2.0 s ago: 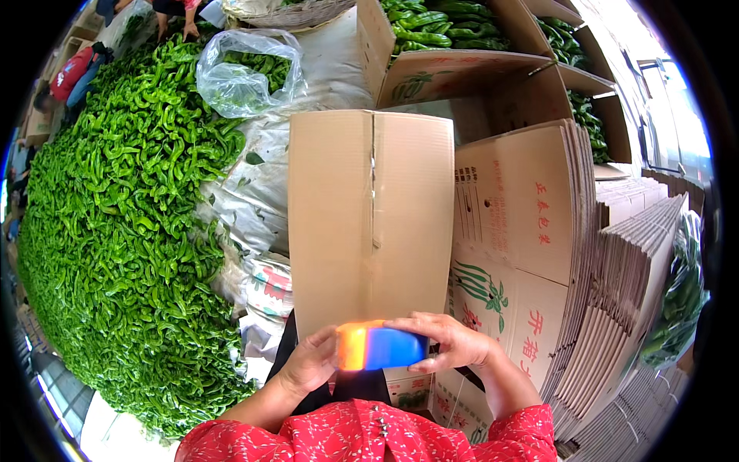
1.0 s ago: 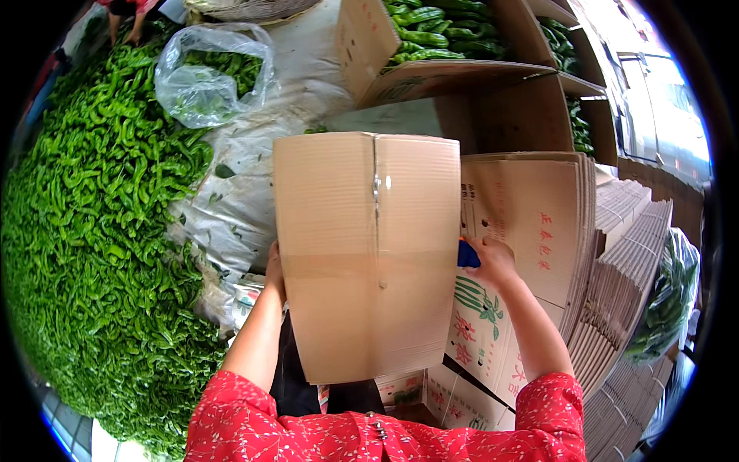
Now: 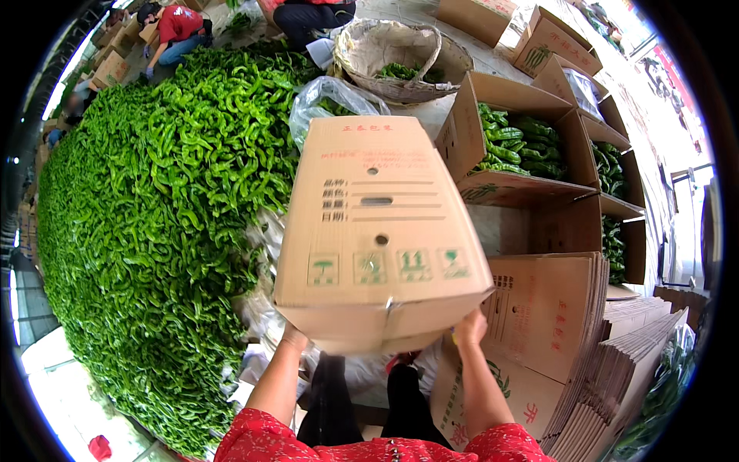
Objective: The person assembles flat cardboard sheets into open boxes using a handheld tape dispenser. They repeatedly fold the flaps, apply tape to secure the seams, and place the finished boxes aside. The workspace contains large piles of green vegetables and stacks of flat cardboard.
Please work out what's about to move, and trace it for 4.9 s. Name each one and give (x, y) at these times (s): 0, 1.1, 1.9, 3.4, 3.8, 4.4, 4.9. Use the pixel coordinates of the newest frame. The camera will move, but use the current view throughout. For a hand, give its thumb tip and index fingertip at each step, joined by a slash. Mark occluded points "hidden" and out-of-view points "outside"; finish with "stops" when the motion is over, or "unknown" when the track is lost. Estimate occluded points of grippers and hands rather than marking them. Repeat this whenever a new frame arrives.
blue and orange tape dispenser: hidden (393, 302) (491, 251) hidden (421, 289) (351, 302) (472, 282)
printed cardboard box: (381, 237) (374, 251) (390, 272) (373, 268) (361, 252) (361, 252) (376, 272)
left hand: (307, 305)/(311, 296) (352, 304)/(364, 301) (310, 253)/(310, 253) (295, 332)/(307, 326) (320, 301)/(335, 293) (304, 294)/(310, 297) (288, 279)/(292, 285)
right hand: (457, 310)/(466, 305) (409, 287)/(398, 286) (500, 267)/(493, 241) (448, 302)/(450, 291) (437, 328)/(435, 269) (389, 324)/(358, 275) (483, 298)/(474, 273)

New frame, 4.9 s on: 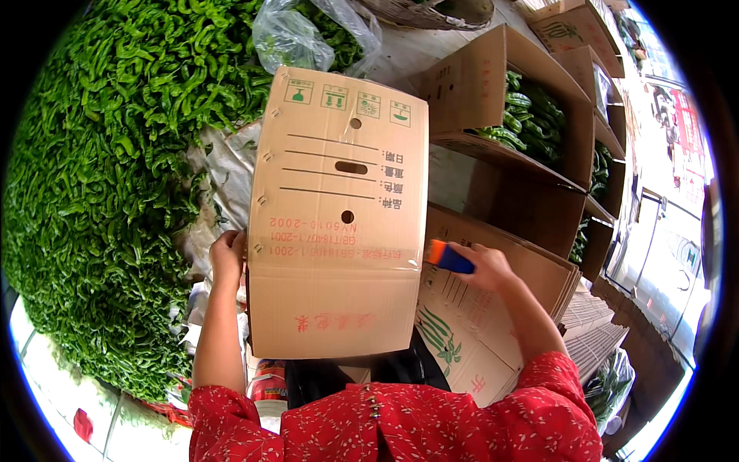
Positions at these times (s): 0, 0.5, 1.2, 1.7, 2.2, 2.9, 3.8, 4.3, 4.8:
blue and orange tape dispenser: (449, 258) (434, 257) (417, 257) (421, 259) (474, 210) (476, 266) (399, 417) (358, 427) (388, 397)
printed cardboard box: (339, 217) (337, 227) (312, 208) (328, 168) (309, 22) outside stops
printed cardboard box: (491, 300) (491, 300) (491, 300) (491, 300) (491, 300) (491, 300) (457, 360) (412, 363) (503, 407)
left hand: (240, 233)/(244, 238) (253, 245)/(256, 245) (240, 280)/(253, 274) (286, 285)/(277, 257) unknown
right hand: (457, 278)/(452, 247) (411, 267)/(414, 258) (391, 239)/(392, 238) (428, 255)/(437, 253) (484, 205)/(481, 205) (482, 273)/(482, 268) (404, 420)/(404, 413) (365, 427)/(367, 421) (390, 402)/(395, 392)

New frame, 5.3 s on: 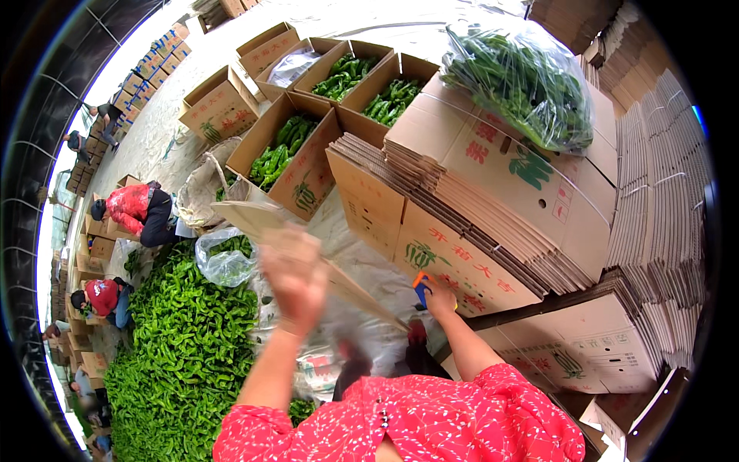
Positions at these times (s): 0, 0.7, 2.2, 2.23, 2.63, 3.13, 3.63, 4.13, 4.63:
blue and orange tape dispenser: (423, 289) (407, 311) (358, 336) (357, 336) (357, 338) (369, 330) (317, 314) (319, 309) (324, 292)
printed cardboard box: (318, 266) (332, 279) (309, 309) (310, 310) (316, 318) (316, 320) (309, 312) (312, 307) (327, 306)
left hand: (324, 269)/(314, 246) (360, 302)/(372, 274) (329, 363)/(339, 349) (329, 363)/(339, 349) (331, 365)/(338, 352) (331, 363)/(335, 354) (334, 361)/(335, 351) (333, 358)/(336, 349) (328, 337)/(330, 328)
right hand: (417, 293)/(416, 281) (410, 325)/(410, 321) (364, 360)/(360, 342) (364, 361)/(359, 342) (362, 361)/(361, 344) (375, 344)/(375, 334) (322, 332)/(326, 322) (323, 329)/(323, 316) (326, 314)/(331, 303)

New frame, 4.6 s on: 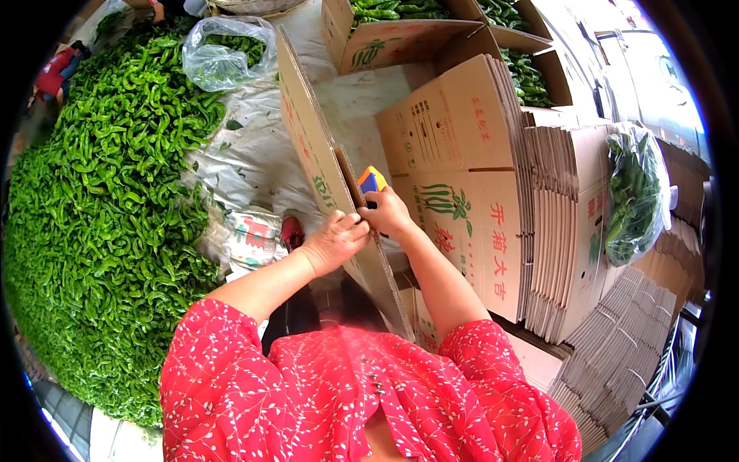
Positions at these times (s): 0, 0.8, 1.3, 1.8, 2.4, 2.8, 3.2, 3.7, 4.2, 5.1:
blue and orange tape dispenser: (372, 185) (369, 173) (443, 91) (436, 91) (432, 86) (424, 91) (383, 106) (372, 101) (348, 119) (344, 132)
printed cardboard box: (335, 191) (313, 205) (331, 163) (344, 153) (346, 140) (333, 143) (331, 151) (334, 147) (329, 119) (329, 119)
left hand: (355, 244)/(364, 235) (323, 316)/(323, 281) (317, 308)/(299, 300) (328, 225)/(310, 217) (329, 87)/(324, 73) (305, 79)/(303, 65) (347, 73)/(337, 56) (339, 90)/(336, 72) (342, 88)/(343, 104) (333, 43)/(325, 52)
right hand: (359, 211)/(366, 200) (352, 192)/(369, 194) (416, 94)/(431, 97) (417, 96)/(426, 100) (412, 90)/(419, 95) (399, 95)/(409, 99) (363, 121)/(362, 113) (375, 119)/(391, 104) (353, 143)/(364, 127) (333, 157)/(352, 128)

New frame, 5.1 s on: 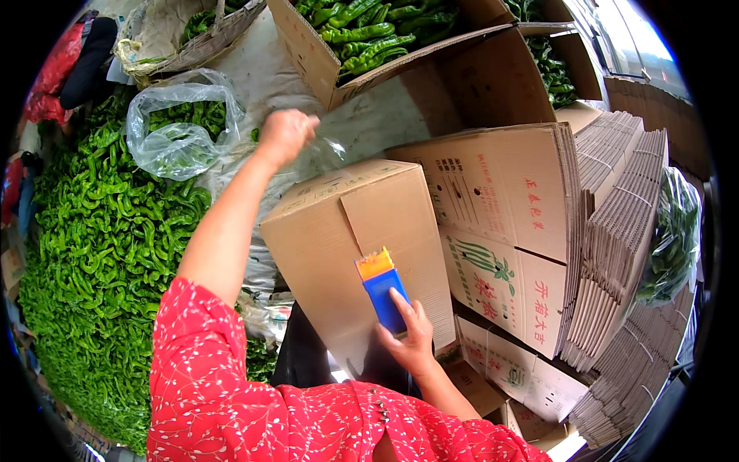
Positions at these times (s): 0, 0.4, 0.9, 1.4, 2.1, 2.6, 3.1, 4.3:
blue and orange tape dispenser: (383, 291) (372, 293) (370, 291) (377, 287) (369, 273) (404, 354) (422, 386) (392, 369)
printed cardboard box: (358, 260) (365, 260) (364, 256) (361, 256) (365, 272) (371, 288) (392, 306) (373, 302)
left hand: (317, 121)/(309, 136) (367, 185)/(362, 162) (366, 191)/(365, 185) (302, 120)/(299, 125) (372, 186)/(347, 188) (361, 174)/(353, 141) (395, 295)/(394, 269) (355, 366)/(359, 359)
right hand: (380, 327)/(394, 292) (371, 325)/(382, 292) (368, 322)/(379, 290) (375, 325)/(394, 287) (366, 306)/(381, 270) (400, 377)/(411, 351) (418, 405)/(428, 385) (422, 385)/(391, 376)

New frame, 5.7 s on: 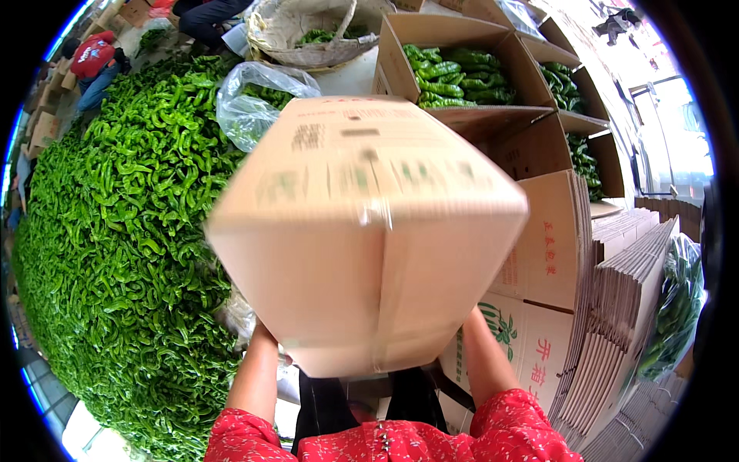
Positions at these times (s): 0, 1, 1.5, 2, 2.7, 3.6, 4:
blue and orange tape dispenser: hidden (401, 327) (519, 255) hidden hidden (485, 293) (391, 349)
printed cardboard box: (369, 237) (379, 255) (379, 255) (377, 268) (325, 161) (351, 273) (351, 273)
left hand: (269, 273)/(290, 268) (352, 326)/(364, 317) (254, 265)/(259, 270) (312, 247)/(322, 250) (189, 238)/(219, 221) (292, 319)/(290, 311) (350, 350)/(360, 340)
right hand: (466, 261)/(456, 259) (429, 353)/(411, 301) (536, 279)/(524, 238) (443, 256)/(446, 251) (452, 186)/(454, 181) (478, 320)/(491, 289) (420, 368)/(401, 326)

